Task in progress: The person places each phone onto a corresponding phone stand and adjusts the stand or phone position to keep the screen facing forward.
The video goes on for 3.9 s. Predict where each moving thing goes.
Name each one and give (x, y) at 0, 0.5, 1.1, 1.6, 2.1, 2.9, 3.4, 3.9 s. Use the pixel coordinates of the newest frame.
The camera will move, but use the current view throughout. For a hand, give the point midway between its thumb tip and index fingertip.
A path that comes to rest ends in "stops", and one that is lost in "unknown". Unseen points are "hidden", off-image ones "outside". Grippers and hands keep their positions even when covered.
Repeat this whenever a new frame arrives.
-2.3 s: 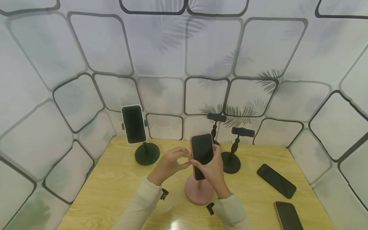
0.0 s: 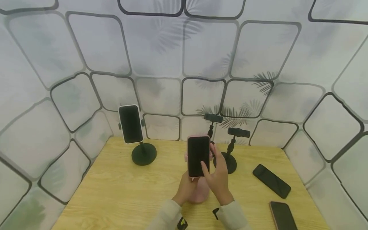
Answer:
phone with thin pink edge: (198, 157) (195, 156) (173, 141) (166, 128) stops
pink phone stand: (198, 186) (196, 184) (177, 168) (170, 155) stops
black phone stand: (229, 152) (229, 152) (229, 152) (229, 152) (229, 152) (231, 152) (226, 159) (217, 170)
left hand: (201, 171) (197, 171) (178, 160) (173, 146) (188, 153) (232, 146) (229, 153) (221, 166)
right hand: (208, 152) (222, 162) (238, 172) (247, 174) (264, 190) (274, 210) unknown

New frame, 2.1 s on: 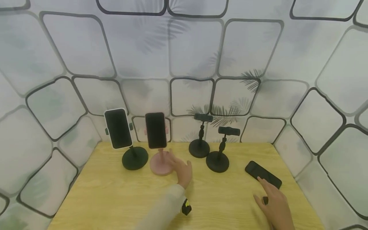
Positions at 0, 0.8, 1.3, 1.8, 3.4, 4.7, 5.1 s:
phone in pink case: (266, 201) (273, 209) (274, 210) (275, 210) (263, 202) (256, 198) (252, 195)
black phone stand: (221, 151) (222, 151) (218, 158) (208, 170) (193, 178) stops
left hand: (180, 154) (223, 145) (221, 152) (213, 165) (198, 174) (199, 173) (192, 160)
right hand: (256, 187) (266, 206) unknown

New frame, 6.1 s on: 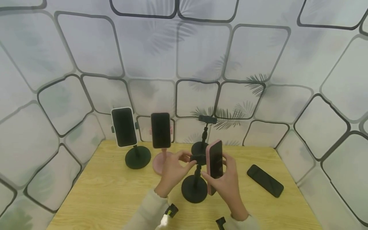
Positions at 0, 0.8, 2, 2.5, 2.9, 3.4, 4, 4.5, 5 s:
phone in pink case: (215, 166) (206, 163) (205, 163) (205, 162) (205, 162) (203, 161) stops
black phone stand: (197, 178) (195, 180) (195, 182) (194, 182) stops
right hand: (210, 162) (200, 158) stops

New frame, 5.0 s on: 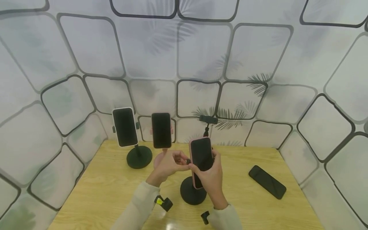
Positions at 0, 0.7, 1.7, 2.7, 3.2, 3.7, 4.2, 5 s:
phone in pink case: (202, 162) (199, 161) (198, 160) (198, 161) (198, 159) (198, 151) (193, 141) (194, 139)
black phone stand: (191, 184) (189, 185) (190, 186) (195, 189) (195, 187) (196, 179) (191, 169) (194, 165)
left hand: (189, 164) (186, 164) (187, 160) (197, 173) (194, 172) (195, 166) (192, 157) (190, 161)
right hand: (199, 156) (200, 153) (199, 153) (245, 163) (272, 169) (263, 176) (260, 178) (261, 178)

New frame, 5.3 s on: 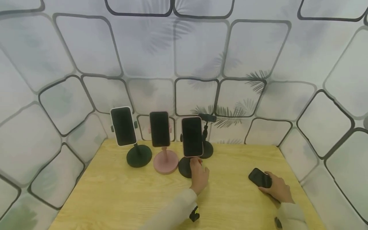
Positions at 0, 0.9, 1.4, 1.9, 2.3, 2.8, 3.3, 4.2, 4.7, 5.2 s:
black phone stand: (205, 137) (205, 137) (215, 146) (222, 169) (217, 177) (213, 185) (209, 187) stops
black phone: (264, 181) (265, 182) (265, 182) (265, 183) (263, 186) (260, 191) (257, 192) (255, 183) (249, 175) (227, 175)
left hand: (203, 161) (205, 138) (216, 146) (224, 167) (220, 175) (217, 184) (214, 188) stops
right hand: (261, 179) (262, 182) (263, 182) (262, 182) (260, 184) (258, 189) (255, 188) (254, 181) (245, 171) (224, 170)

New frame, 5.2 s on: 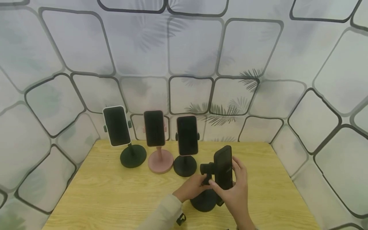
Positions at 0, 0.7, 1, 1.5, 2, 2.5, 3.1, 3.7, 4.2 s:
black phone stand: (206, 183) (206, 185) (206, 186) (203, 192) (201, 192) (201, 193) (200, 193) (199, 193) hidden
black phone: (223, 172) (216, 171) (217, 171) (214, 170) (214, 169) (214, 169) (213, 169) (212, 169) hidden
left hand: (211, 186) (208, 181) (209, 180) (207, 183) (202, 167) (202, 170) (199, 173) (198, 174) unknown
right hand: (219, 168) (212, 169) (212, 168) stops

